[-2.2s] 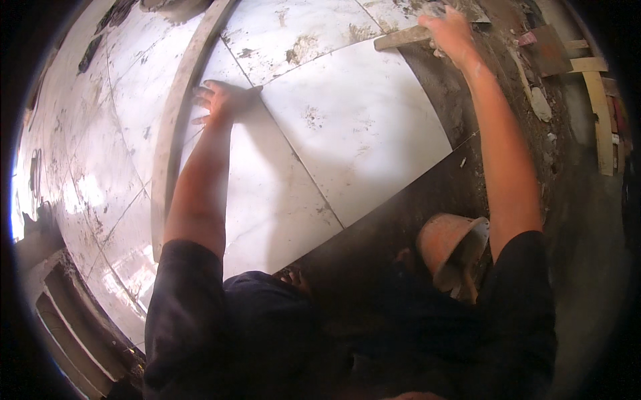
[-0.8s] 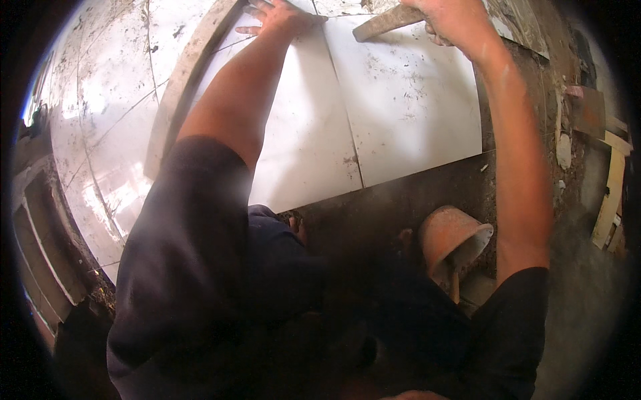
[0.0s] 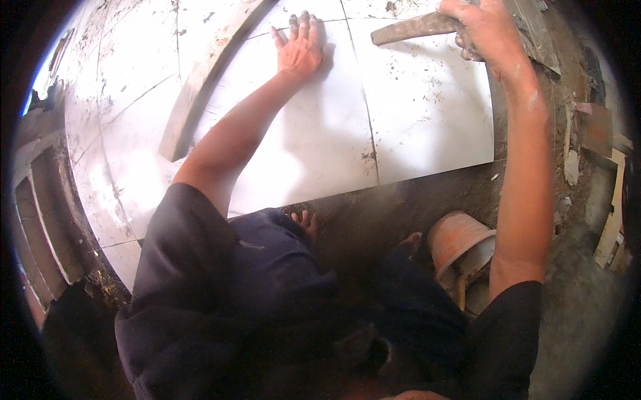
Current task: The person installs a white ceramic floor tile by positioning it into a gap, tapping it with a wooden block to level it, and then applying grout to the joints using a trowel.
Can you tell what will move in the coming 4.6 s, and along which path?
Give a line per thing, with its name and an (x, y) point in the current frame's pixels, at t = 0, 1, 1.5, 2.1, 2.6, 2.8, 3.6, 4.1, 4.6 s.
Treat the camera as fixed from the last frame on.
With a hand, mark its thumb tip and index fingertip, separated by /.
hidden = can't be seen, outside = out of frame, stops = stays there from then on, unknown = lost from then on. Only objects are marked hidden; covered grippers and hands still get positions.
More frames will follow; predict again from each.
hammer with wooden handle: (431, 24) (451, 133) (458, 167) (515, 81) (459, 10) (439, 14) (506, 131) (480, 146) (461, 157)
left hand: (329, 42)/(312, 16) (369, 59)/(357, 24) (351, 47)/(339, 14) (336, 37)/(336, 10) (348, 46)/(340, 12) (350, 53)/(342, 14) (342, 62)/(338, 11) (355, 70)/(340, 8) (361, 178)/(374, 144)
right hand: (445, 2)/(448, 1) (473, 118)/(480, 101) (451, 188)/(463, 167) (508, 89)/(513, 73) (470, 2)/outside (444, 28)/(447, 14) (524, 126)/(530, 120) (499, 143)/(504, 129) (473, 155)/(478, 139)

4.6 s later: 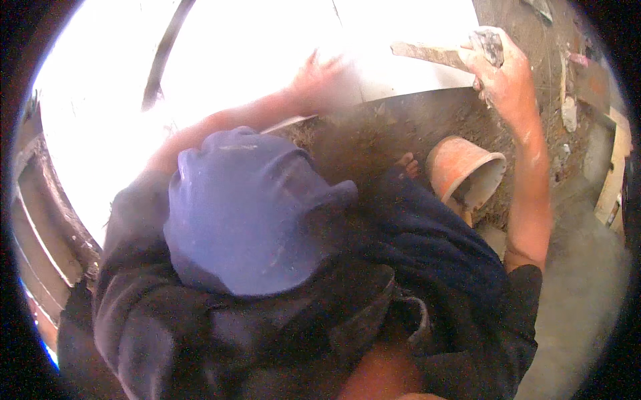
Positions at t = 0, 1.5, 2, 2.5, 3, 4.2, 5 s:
hammer with wooden handle: (453, 57) (465, 71) (469, 68) (473, 76) outside outside outside
long wooden straightedge: (160, 40) outside outside outside outside outside outside
left hand: (345, 103)/(357, 67) outside outside outside outside outside outside
right hand: (466, 52)/(469, 41) (473, 83)/(484, 62) (479, 79)/(488, 58) (496, 84)/(498, 68) (513, 2)/outside outside outside

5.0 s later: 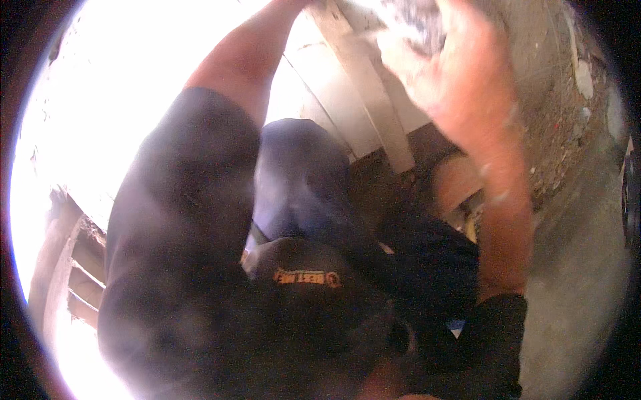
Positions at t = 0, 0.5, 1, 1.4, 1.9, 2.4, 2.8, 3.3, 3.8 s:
hammer with wooden handle: (401, 20) (409, 88) (488, 169) (515, 111) outside (528, 7) (524, 155) (515, 170) (541, 62)
long wooden straightedge: (340, 40) (354, 48) (344, 25) outside outside outside outside outside outside
right hand: (400, 41)/(421, 10) (420, 85)/(443, 45) (492, 197)/(522, 166) (526, 144)/(551, 109) outside (521, 16)/outside (526, 188)/(550, 174) (515, 213)/(540, 197) (545, 79)/(565, 61)

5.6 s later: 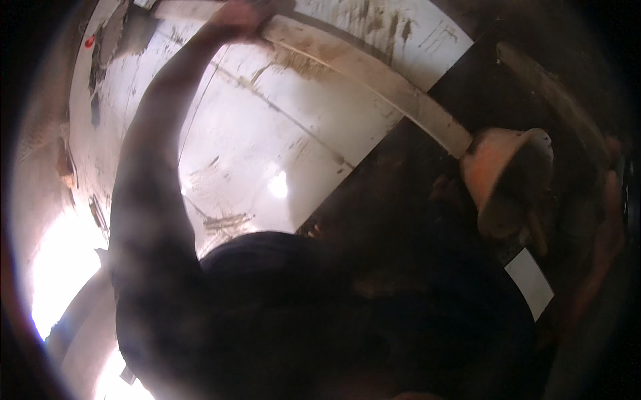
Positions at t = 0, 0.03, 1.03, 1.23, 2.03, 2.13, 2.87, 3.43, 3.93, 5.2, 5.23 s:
hammer with wooden handle: (569, 108) (577, 113) hidden hidden (251, 86) (251, 125) (602, 142) (578, 120) (565, 131) hidden hidden
long wooden straightedge: (316, 42) (323, 40) (265, 98) (296, 95) (310, 117) (297, 116) (303, 70) (295, 95) (246, 72) (229, 37) (227, 39)
trowel with yellow handle: (531, 220) (531, 220) (531, 220) (531, 220) (531, 220) (531, 220) (531, 220) (531, 220) (531, 220) (579, 227) (582, 227)
left hand: (269, 42)/(261, 6) (271, 38)/(259, 2) (278, 128)/(251, 130) (301, 132)/(277, 123) (306, 145)/(280, 105) (300, 150)/(276, 111) (310, 102)/(278, 61) (277, 157)/(243, 123) (247, 122)/(208, 101) (222, 109)/(193, 97) (223, 109)/(194, 97)
right hand: (570, 146)/(588, 100) (558, 149)/(578, 101) (543, 219)/(573, 163) (563, 199)/(585, 152) (279, 115)/(270, 75) (288, 150)/(286, 106) unknown

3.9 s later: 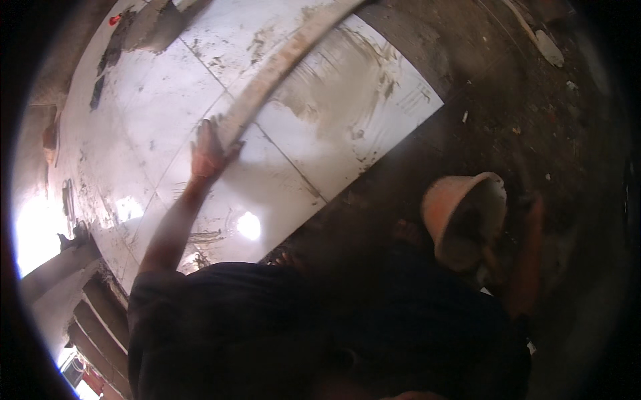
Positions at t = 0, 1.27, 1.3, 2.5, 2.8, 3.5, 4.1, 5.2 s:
long wooden straightedge: (250, 100) (243, 65) (241, 66) (249, 55) stops
trowel with yellow handle: (488, 255) (536, 254) (539, 255) (415, 21) (408, 16) (404, 21) (472, 55) (405, 42)
left hand: (241, 145)/(212, 117) (221, 128)/(198, 109) (221, 129)/(198, 110) (331, 292)/(344, 229) (340, 300)/(358, 249) (323, 315)/(351, 267) (303, 327)/(312, 268) (323, 283)/(334, 220)
right hand: (535, 190)/(530, 185) (534, 306)/(544, 296) (529, 306)/(541, 297) (432, 37)/(441, 42) (418, 25)/(427, 30) (416, 17)/(431, 24) (491, 77)/(497, 77) (429, 58)/(435, 58)

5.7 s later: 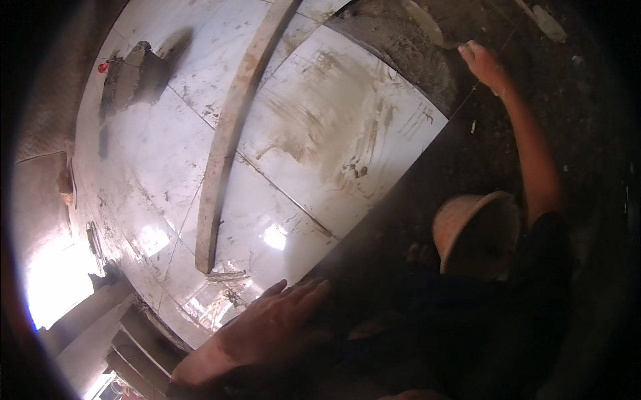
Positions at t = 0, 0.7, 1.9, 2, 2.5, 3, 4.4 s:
trowel with yellow handle: (437, 36) (463, 66) (421, 34) (421, 25) (401, 16) (387, 30) (452, 54)
left hand: (326, 333)/(330, 278) (327, 332)/(326, 282) (328, 328)/(326, 279) (328, 330)/(330, 278) (329, 333)/(324, 275) (328, 333)/(325, 277) (318, 330)/(315, 281)
right hand: (459, 51)/(464, 50) (482, 82)/(487, 70) (440, 46)/(447, 40) (443, 40)/(450, 34) (427, 19)/(431, 15) (411, 29)/(415, 27) (483, 78)/(487, 69)

